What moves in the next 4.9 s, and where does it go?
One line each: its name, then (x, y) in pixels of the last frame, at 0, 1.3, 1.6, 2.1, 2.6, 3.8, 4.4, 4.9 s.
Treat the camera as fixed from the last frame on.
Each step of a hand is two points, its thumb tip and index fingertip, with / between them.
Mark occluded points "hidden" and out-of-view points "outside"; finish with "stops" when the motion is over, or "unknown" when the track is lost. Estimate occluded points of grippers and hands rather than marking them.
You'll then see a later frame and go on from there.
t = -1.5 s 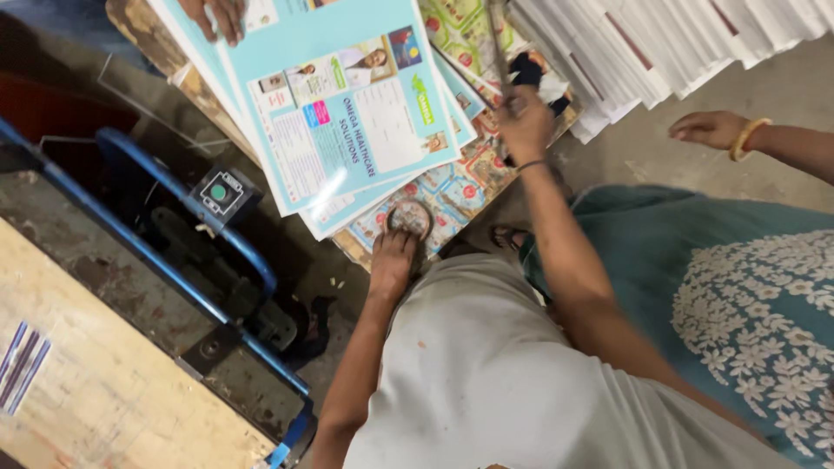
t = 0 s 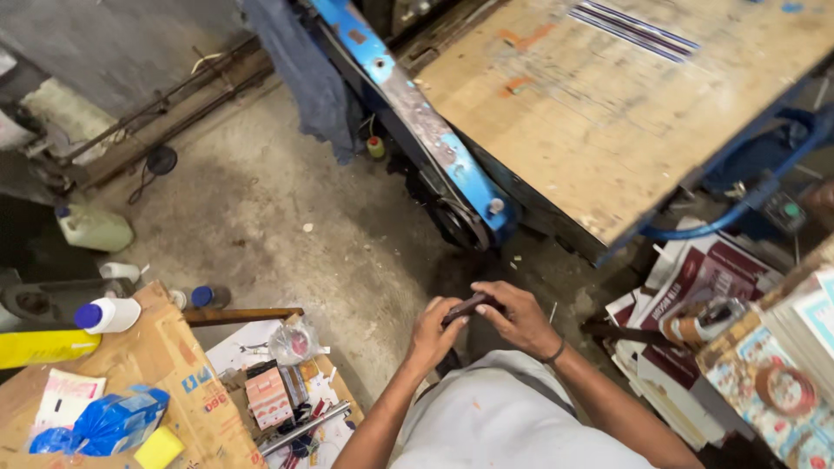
black smartphone: (465, 307) outside hidden hidden hidden hidden hidden hidden
right hand: (481, 308)/(477, 286) outside (496, 93)/(495, 112) (392, 364)/(386, 378) (505, 406)/(503, 406) (690, 397)/(695, 393) outside (768, 355)/(798, 340)

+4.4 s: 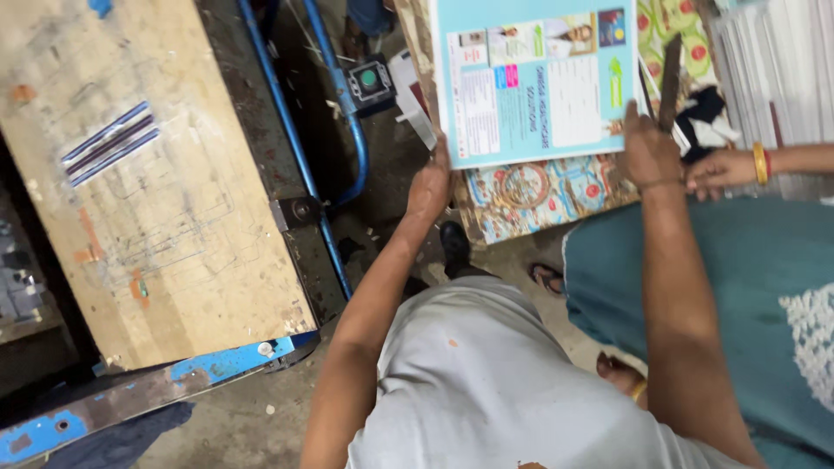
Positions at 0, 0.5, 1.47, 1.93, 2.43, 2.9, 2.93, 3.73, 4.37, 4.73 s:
light blue printed folder sheet: (534, 59) (534, 59) (534, 59) (534, 59) (531, 1) outside outside (169, 32) (525, 6) (525, 6)
left hand: (456, 177)/(438, 138) (410, 224)/(403, 209) (336, 378)/(332, 378) (380, 265)/(380, 257) (457, 126)/(441, 108) (516, 102)/(542, 66) (510, 115)/(534, 79) (123, 215)/(107, 199) (52, 295)/(50, 293) outside
right hand: (620, 144)/(637, 98) (478, 183)/(475, 149) (332, 101)/(341, 77) (471, 200)/(480, 203) (508, 157)/(551, 96) (522, 155)/(550, 114) (522, 152)/(541, 117) (265, 169)/(224, 148) (355, 234)/(364, 218) (413, 336)/(420, 327)

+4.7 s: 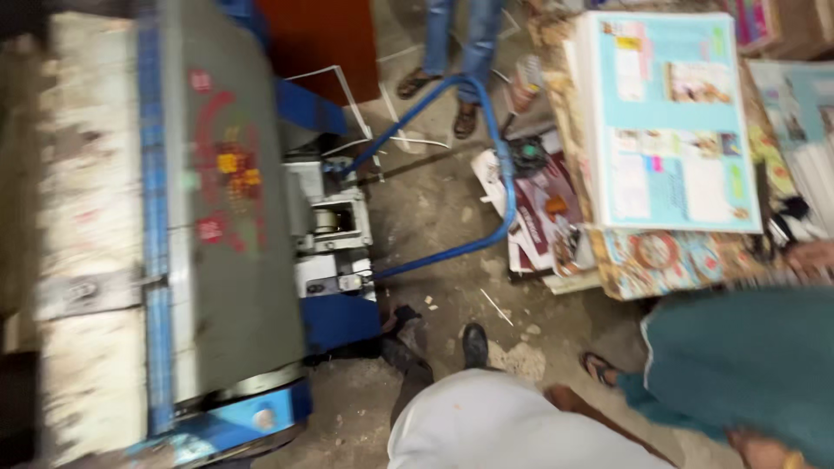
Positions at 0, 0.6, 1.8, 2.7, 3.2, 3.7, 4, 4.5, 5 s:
light blue printed folder sheet: (671, 120) (671, 120) (671, 120) (316, 152) (347, 187) (267, 184) (325, 182) (399, 152) (435, 114)
left hand: (124, 374)/(94, 367) outside unknown
right hand: (527, 400)/(531, 392) (566, 359)/(562, 340) (394, 230)/(398, 231) (359, 196)/(361, 206) (471, 186)/(456, 195) (405, 137)/(381, 135) (392, 141)/(378, 121) (538, 82)/(531, 57) (568, 65)/(569, 40)

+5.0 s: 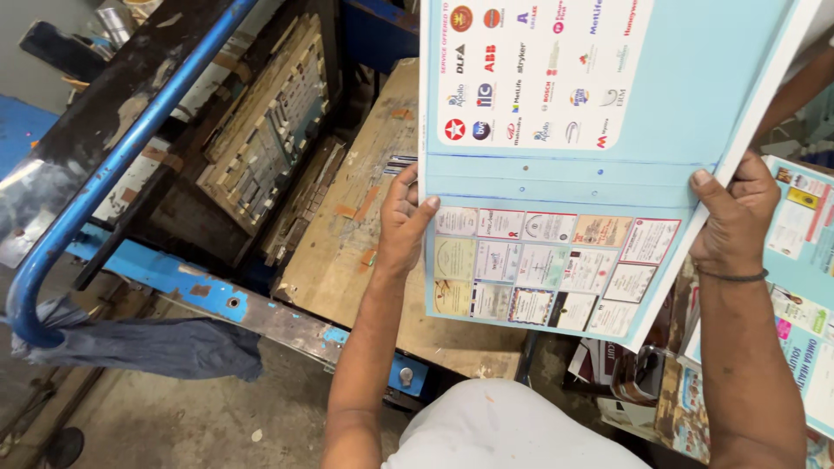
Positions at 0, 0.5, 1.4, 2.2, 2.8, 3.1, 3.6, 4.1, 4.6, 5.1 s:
light blue printed folder sheet: (563, 182) (516, 179) (519, 186) (550, 182) (495, 141) (541, 180) (538, 194) (533, 194) (542, 191) (488, 218)
left hand: (437, 198)/(425, 162) (400, 194)/(384, 162) (409, 196)/(396, 167) (431, 194)/(430, 174) (406, 175)/(400, 156) (534, 252)/(539, 231) (426, 194)/(419, 173) (422, 194)/(424, 171) (444, 207)/(445, 190) (459, 227)/(463, 209)
right hand: (696, 172)/(707, 153) (673, 178)/(662, 162) (672, 182)/(658, 165) (683, 178)/(678, 168) (635, 181)/(659, 138) (567, 189)/(561, 168) (659, 182)/(663, 157) (651, 187)/(653, 150) (646, 167)/(713, 122) (462, 245)/(479, 175)

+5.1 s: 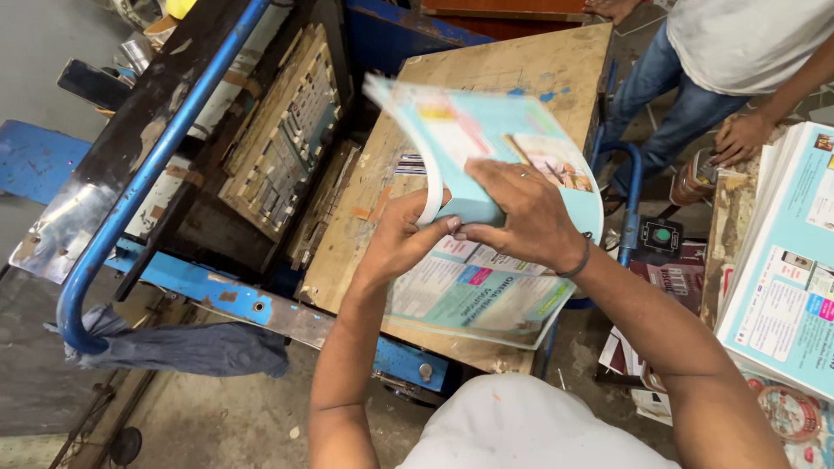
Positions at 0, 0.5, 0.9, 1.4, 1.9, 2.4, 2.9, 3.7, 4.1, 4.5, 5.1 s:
light blue printed folder sheet: (489, 208) (455, 248) (427, 225) (435, 212) (442, 243) (461, 239) (467, 233) (452, 248) (456, 252) (455, 252) (477, 242)
left hand: (458, 220)/(461, 202) (428, 207)/(421, 204) (322, 191)/(326, 195) (310, 222)/(318, 218) (336, 246)/(340, 241) (389, 245)/(367, 225) (454, 250)/(458, 244) (428, 253)/(436, 249) (438, 252)/(443, 251) (442, 252)/(444, 253) (452, 247)/(460, 235)
right hand: (463, 237)/(474, 167) (463, 237)/(471, 232) (534, 245)/(544, 246) (555, 224)/(578, 179) (538, 247)/(534, 233) (546, 249)/(545, 246) (548, 260)/(559, 237) (607, 213)/(604, 214) (542, 245)/(546, 234) (546, 239)/(549, 233) (584, 224)/(586, 211)

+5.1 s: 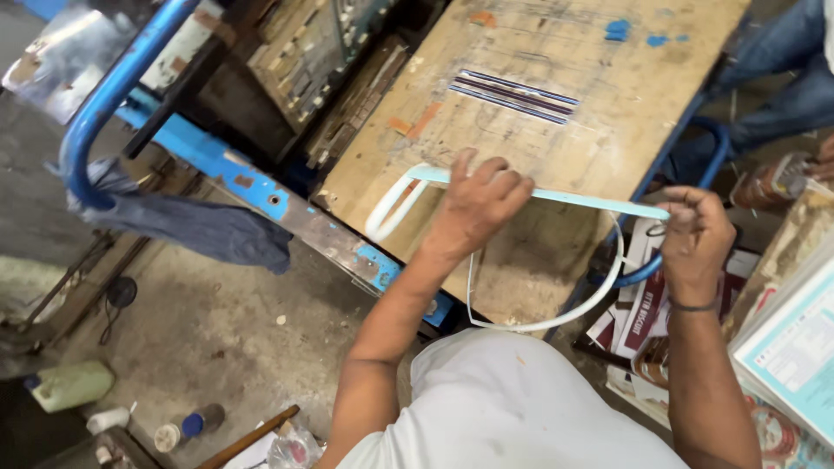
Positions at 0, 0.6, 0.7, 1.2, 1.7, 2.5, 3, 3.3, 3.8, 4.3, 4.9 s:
light blue printed folder sheet: (541, 194) (555, 140) (556, 141) (564, 144) (544, 151) (540, 124) (546, 133) (534, 127) (561, 135) stops
left hand: (514, 193)/(528, 182) (468, 163)/(392, 109) (450, 150)/(408, 94) (447, 127)/(433, 90) (429, 124)/(421, 91) (381, 96)/(384, 67) (409, 134)/(383, 73) (409, 139)/(386, 80) (426, 138)/(406, 83) (430, 143)/(416, 91) (437, 140)/(415, 80)
right hand: (672, 206)/(673, 190) (687, 199)/(746, 155) (692, 192)/(732, 145) (693, 183)/(752, 117) (695, 175)/(707, 132) (662, 171)/(676, 168) (696, 177)/(711, 167) (691, 175)/(766, 147) (740, 147)/(715, 121) (693, 146)/(700, 127) (694, 148)/(699, 126)

